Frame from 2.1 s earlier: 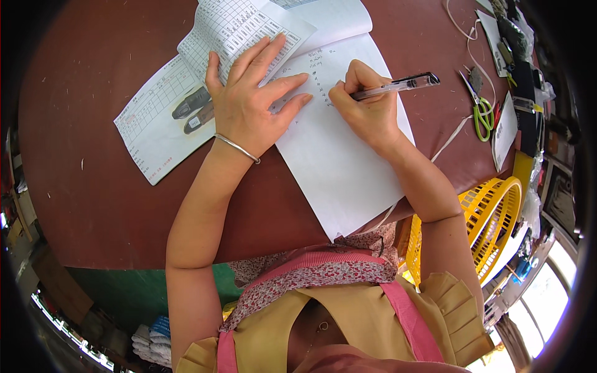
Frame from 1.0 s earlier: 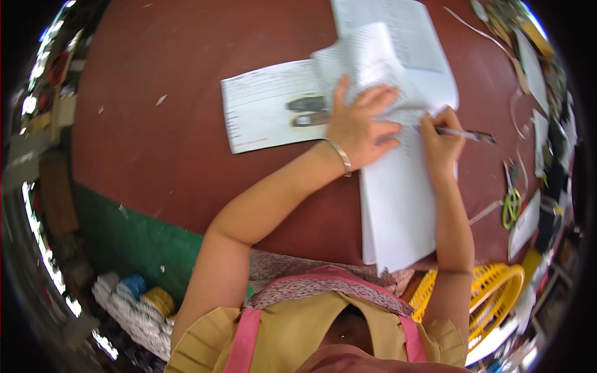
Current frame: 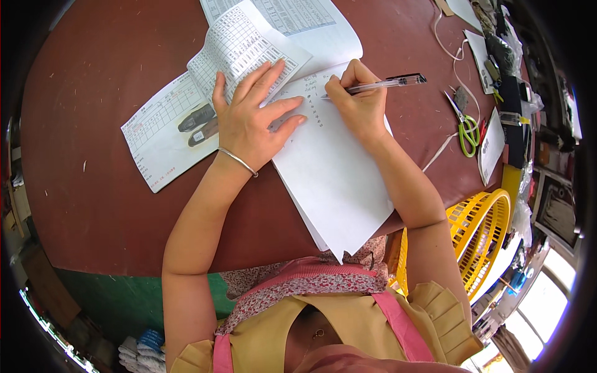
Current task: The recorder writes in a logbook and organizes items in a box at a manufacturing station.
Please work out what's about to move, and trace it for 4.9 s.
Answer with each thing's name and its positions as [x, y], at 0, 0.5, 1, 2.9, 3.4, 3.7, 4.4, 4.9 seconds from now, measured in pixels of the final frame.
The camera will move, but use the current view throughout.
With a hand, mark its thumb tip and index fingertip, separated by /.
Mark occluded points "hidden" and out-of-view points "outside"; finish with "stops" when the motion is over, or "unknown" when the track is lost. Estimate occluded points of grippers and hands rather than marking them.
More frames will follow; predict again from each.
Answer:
clear pen with black cap: [382, 84] [376, 85] [383, 86] [387, 97] [387, 102] [389, 102] [383, 105] [384, 104]
left hand: [299, 121]/[299, 105] [300, 121]/[299, 105] [300, 122]/[299, 105] [300, 121]/[299, 105] [311, 129]/[305, 106] [306, 130]/[300, 104] [303, 129]/[299, 104] [311, 129]/[305, 107]
right hand: [330, 79]/[352, 93] [325, 83]/[345, 95] [330, 85]/[350, 96] [338, 94]/[358, 105] [338, 88]/[361, 105] [340, 92]/[360, 106] [333, 98]/[356, 111] [342, 94]/[362, 109]

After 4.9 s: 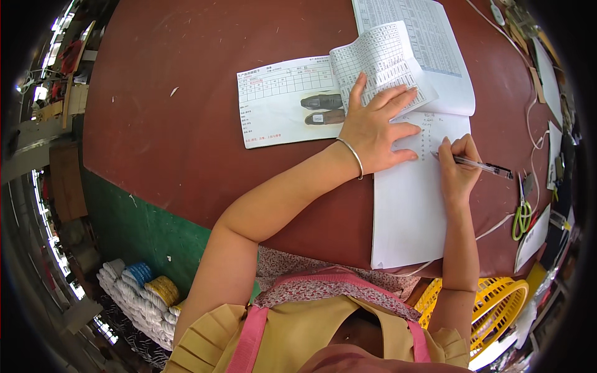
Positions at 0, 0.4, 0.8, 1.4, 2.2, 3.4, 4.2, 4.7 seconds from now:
clear pen with black cap: [474, 164] [475, 165] [475, 168] [466, 171] [494, 171] [419, 124] [413, 131] [454, 138]
left hand: [411, 158]/[414, 137] [408, 158]/[413, 134] [406, 156]/[410, 132] [404, 154]/[409, 133] [414, 156]/[415, 135] [274, 124]/[268, 121] [290, 110]/[261, 75] [411, 129]/[410, 83]
right hand: [444, 139]/[455, 160] [442, 139]/[453, 158] [439, 143]/[453, 163] [428, 147]/[443, 166] [483, 145]/[484, 168] [390, 112]/[401, 80] [390, 126]/[399, 85] [436, 114]/[464, 88]

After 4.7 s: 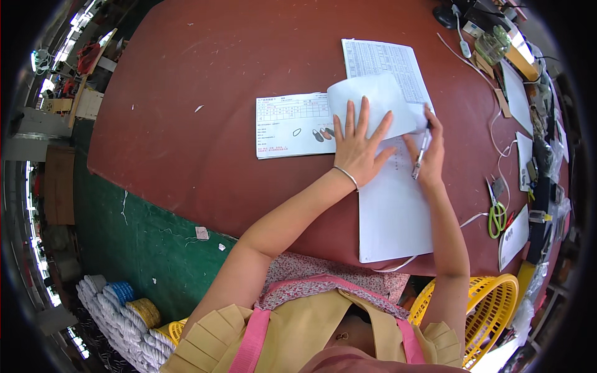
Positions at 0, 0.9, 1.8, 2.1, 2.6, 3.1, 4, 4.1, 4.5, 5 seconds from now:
clear pen with black cap: [422, 151] [458, 143] [454, 135] [453, 137] [456, 139] [449, 148] [457, 130] [454, 133] stops
left hand: [387, 147]/[384, 111] [407, 147]/[412, 134] [413, 152]/[414, 129] [412, 152]/[412, 128] [416, 152]/[415, 129] [388, 138]/[400, 119] [404, 153]/[409, 131] [405, 154]/[409, 132] [405, 154]/[409, 135] [398, 152]/[415, 144]
right hand: [406, 135]/[427, 111] [437, 122]/[444, 137] [429, 127]/[438, 138] [428, 124]/[436, 139] [432, 127]/[439, 141] [442, 120]/[443, 117] [436, 113]/[437, 122] [430, 118]/[435, 128] [424, 119]/[439, 133] [421, 119]/[437, 133]

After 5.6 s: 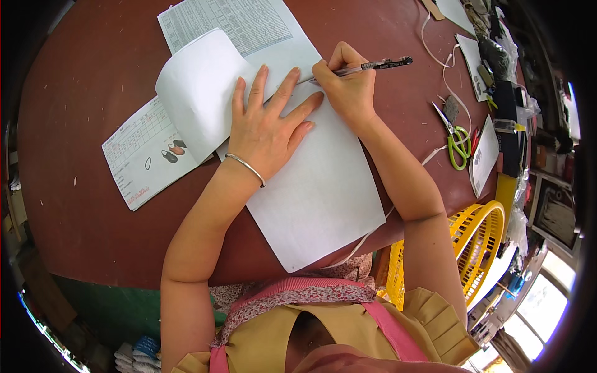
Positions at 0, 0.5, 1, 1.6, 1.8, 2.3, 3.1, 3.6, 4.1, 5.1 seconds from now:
right hand: [320, 66]/[338, 76] [321, 65]/[338, 75] [323, 65]/[339, 75] [324, 65]/[340, 76] [325, 65]/[341, 76] [326, 63]/[343, 74] [325, 65]/[342, 76] [326, 65]/[341, 75] [317, 71]/[336, 82] [330, 68]/[350, 78]

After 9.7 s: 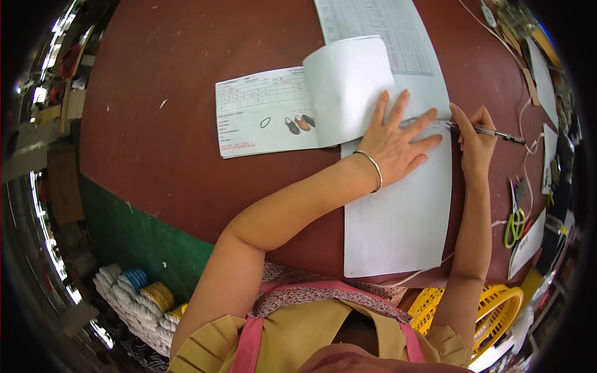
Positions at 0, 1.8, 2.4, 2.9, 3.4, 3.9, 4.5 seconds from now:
clear pen with black cap: [485, 131] [486, 138] [485, 139] [473, 143] [474, 146] [466, 145] [467, 144]
right hand: [453, 108]/[466, 129] [456, 116]/[464, 132] [453, 120]/[463, 135] [439, 121]/[451, 138] [440, 121]/[452, 138] [433, 124]/[447, 139] [433, 124]/[447, 140]

